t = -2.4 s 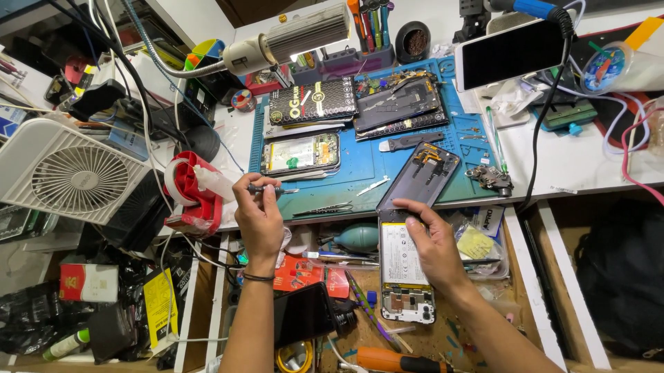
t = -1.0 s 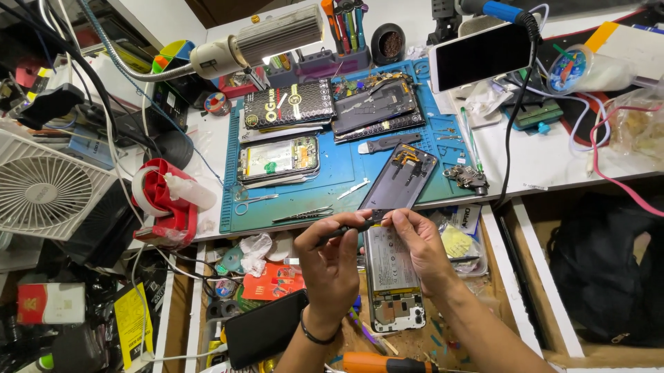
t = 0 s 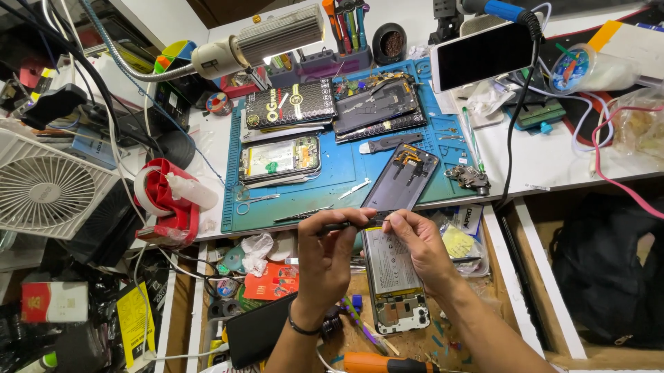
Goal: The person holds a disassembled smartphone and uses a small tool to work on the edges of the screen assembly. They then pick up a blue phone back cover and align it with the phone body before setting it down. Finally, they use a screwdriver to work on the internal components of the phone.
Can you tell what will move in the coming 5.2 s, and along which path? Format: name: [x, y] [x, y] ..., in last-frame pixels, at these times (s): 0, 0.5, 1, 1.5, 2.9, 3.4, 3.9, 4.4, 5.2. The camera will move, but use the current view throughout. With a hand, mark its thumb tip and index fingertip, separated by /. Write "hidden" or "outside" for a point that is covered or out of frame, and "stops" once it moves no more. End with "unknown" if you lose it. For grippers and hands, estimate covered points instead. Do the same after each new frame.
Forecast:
small black precision screwdriver: [345, 225] [346, 228] [345, 226] [342, 222] [327, 237] [335, 243] [343, 228] [352, 212] [372, 192]
left hand: [350, 231]/[343, 219] [350, 236]/[340, 223] [350, 234]/[343, 219] [350, 225]/[336, 212] [339, 235]/[324, 227] [354, 233]/[347, 226] [360, 234]/[360, 224] [376, 204]/[366, 168] [400, 189]/[376, 154]
right hand: [392, 218]/[387, 232] [391, 218]/[387, 234] [390, 221]/[387, 236] [385, 222]/[383, 239] [385, 227]/[408, 174] [384, 229]/[411, 173] [382, 231]/[403, 176] [383, 232]/[400, 179] [394, 223]/[421, 177]

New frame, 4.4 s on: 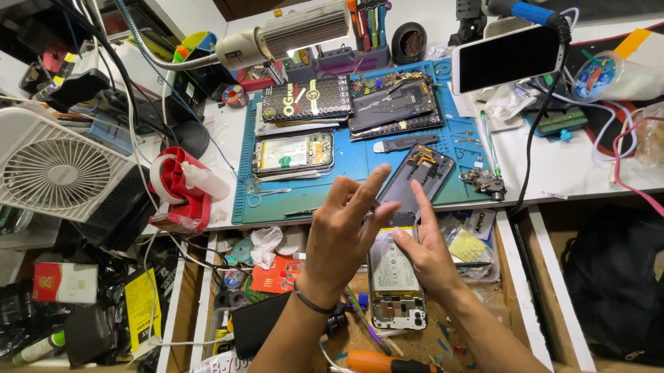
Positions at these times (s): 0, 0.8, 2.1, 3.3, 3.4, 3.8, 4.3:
opened smartphone body with exposed battery: [395, 270] [397, 265] [400, 270] [402, 267] [399, 263] [397, 265] [427, 228]
small black precision screwdriver: [368, 210] [389, 191] hidden hidden [372, 200] [331, 250] [353, 264]
left hand: [393, 204]/[386, 167] [417, 190]/[395, 153] [407, 187]/[393, 152] [416, 214]/[432, 183] [388, 209]/[396, 172] [355, 244]/[357, 252] [382, 272]/[392, 261]
right hand: [396, 233]/[415, 181] [407, 224]/[436, 180] [406, 224]/[438, 178] [409, 228]/[444, 179] [408, 229]/[440, 176] [404, 231]/[436, 180] [464, 203]/[504, 182]

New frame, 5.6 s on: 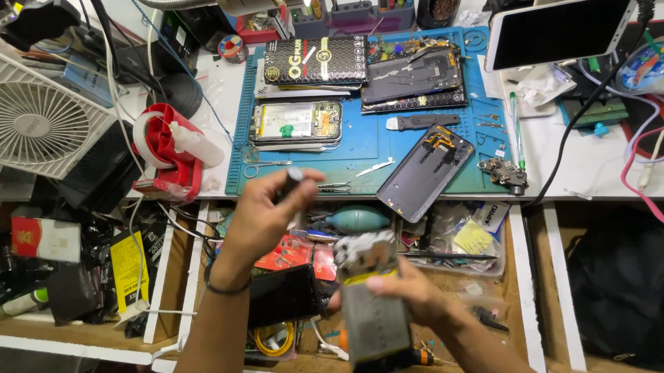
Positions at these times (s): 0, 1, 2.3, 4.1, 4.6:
opened smartphone body with exposed battery: [373, 300] [465, 204] [438, 215] [414, 234] [386, 243]
small black precision screwdriver: [288, 185] [362, 153] [217, 221] [334, 280] [316, 292]
blue phone back cover with dark inside: [425, 173] [425, 173] [278, 182] [387, 248] [357, 264]
left hand: [315, 187]/[325, 180] [364, 168]/[366, 168] [249, 209]/[238, 233] [355, 280]/[347, 289] [346, 301]/[374, 283]
right hand: [368, 283]/[342, 274] [478, 192]/[473, 163] [447, 200]/[444, 205] [409, 237]/[402, 242] [374, 238]/[362, 237]

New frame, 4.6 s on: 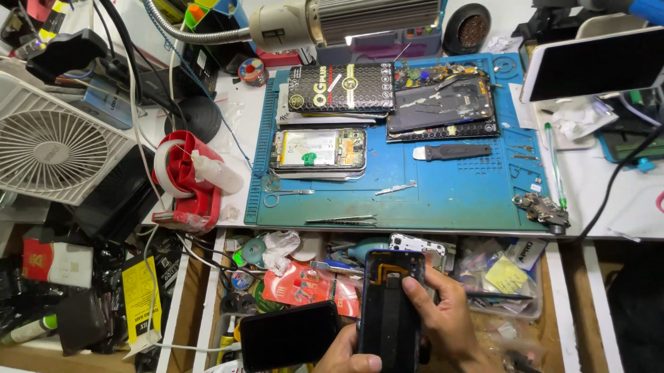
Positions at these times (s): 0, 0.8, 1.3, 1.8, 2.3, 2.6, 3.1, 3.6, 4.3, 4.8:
opened smartphone body with exposed battery: [419, 285] [412, 295] [422, 301] [418, 294] [414, 285] [421, 296] [420, 298] stops
small black precision screwdriver: [348, 341] outside outside [343, 359] [363, 325] [366, 326] [364, 322] stops
blue phone back cover with dark inside: [391, 311] [319, 340] [334, 327] [363, 314] [386, 297] [388, 299] [386, 296] stops
left hand: [382, 355]/[408, 329] outside/[342, 356] outside/[348, 351] outside/[357, 341] [404, 349]/[357, 332] [409, 349]/[360, 330] [404, 345]/[356, 330] [404, 343]/[356, 328] stops
right hand: [407, 280]/[392, 277] [444, 290]/[420, 244] [437, 308]/[479, 225] [435, 296]/[464, 219] [428, 284]/[443, 241] [428, 290]/[429, 227] [431, 289]/[430, 228] [432, 289]/[423, 230] [433, 285]/[417, 234] [434, 277]/[414, 234]

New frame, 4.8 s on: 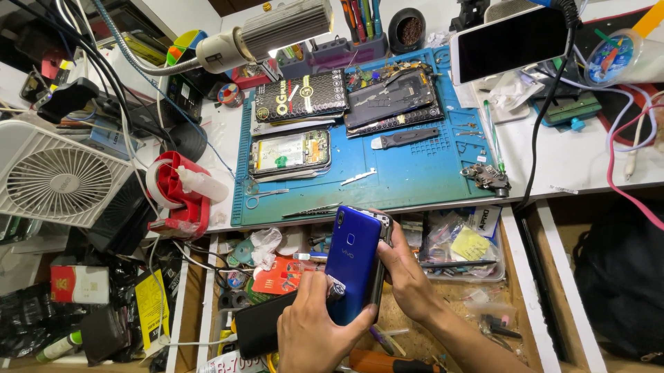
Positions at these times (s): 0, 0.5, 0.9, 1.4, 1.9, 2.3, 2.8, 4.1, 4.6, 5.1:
opened smartphone body with exposed battery: [373, 266] [374, 267] [374, 266] [374, 266] [375, 266] [374, 264] [371, 258] [359, 310] [348, 326] [339, 320]
small black precision screwdriver: [335, 290] [338, 291] [337, 292] [337, 293] [333, 293] [332, 292] [322, 296] [299, 271] [335, 283] [366, 293]
blue phone back cover with dark inside: [353, 265] [356, 266] [355, 266] [354, 267] [352, 266] [349, 265] [335, 268] hidden [394, 293] [394, 293]
left hand: [373, 306]/[329, 298] [374, 307]/[331, 297] [373, 308]/[330, 298] [374, 308]/[329, 298] [372, 308]/[327, 299] [370, 306]/[325, 299] [356, 312]/[325, 300] [316, 271]/[309, 239] [395, 292]/[392, 293] [326, 194]/[321, 190]
right hand: [380, 240]/[368, 210] [380, 240]/[376, 212] [380, 241]/[386, 212] [379, 241]/[371, 215] [379, 242]/[371, 214] [381, 241]/[395, 214] [387, 242]/[409, 214] [346, 305]/[335, 296] [355, 336]/[347, 312] [339, 304]/[326, 332]

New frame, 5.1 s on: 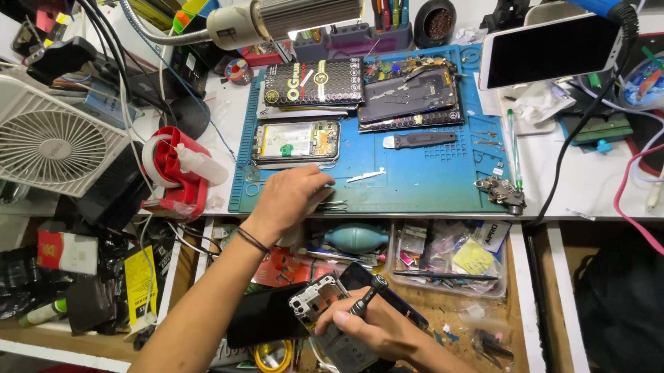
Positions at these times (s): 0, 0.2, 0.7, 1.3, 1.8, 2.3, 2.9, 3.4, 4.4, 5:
opened smartphone body with exposed battery: [334, 325] [335, 318] [339, 319] [352, 328] [351, 329] [343, 316] [337, 308] [336, 297] [335, 286] [336, 293]
small black precision screwdriver: [364, 299] [365, 295] [368, 295] [366, 290] [367, 286] [367, 289] [369, 290] [371, 290] [373, 284] [372, 289]
magnet covered in screws and metal bits: [501, 193] [501, 193] [501, 193] [501, 193] [508, 195] [456, 161] [360, 191] [355, 186] [366, 189] [367, 190]
left hand: [331, 189]/[327, 184] [359, 179]/[346, 173] [352, 148]/[339, 160] [491, 197]/[479, 184] [507, 211]/[530, 171] [454, 175]/[460, 154] [346, 204]/[349, 184] [356, 202]/[348, 182] [359, 206]/[356, 197] [356, 194]/[356, 189]
right hand: [336, 310]/[319, 335] [337, 305]/[321, 330] [338, 305]/[324, 328] [335, 302]/[328, 325] [335, 302]/[329, 314] [339, 301]/[329, 320] [340, 295]/[328, 320] stops

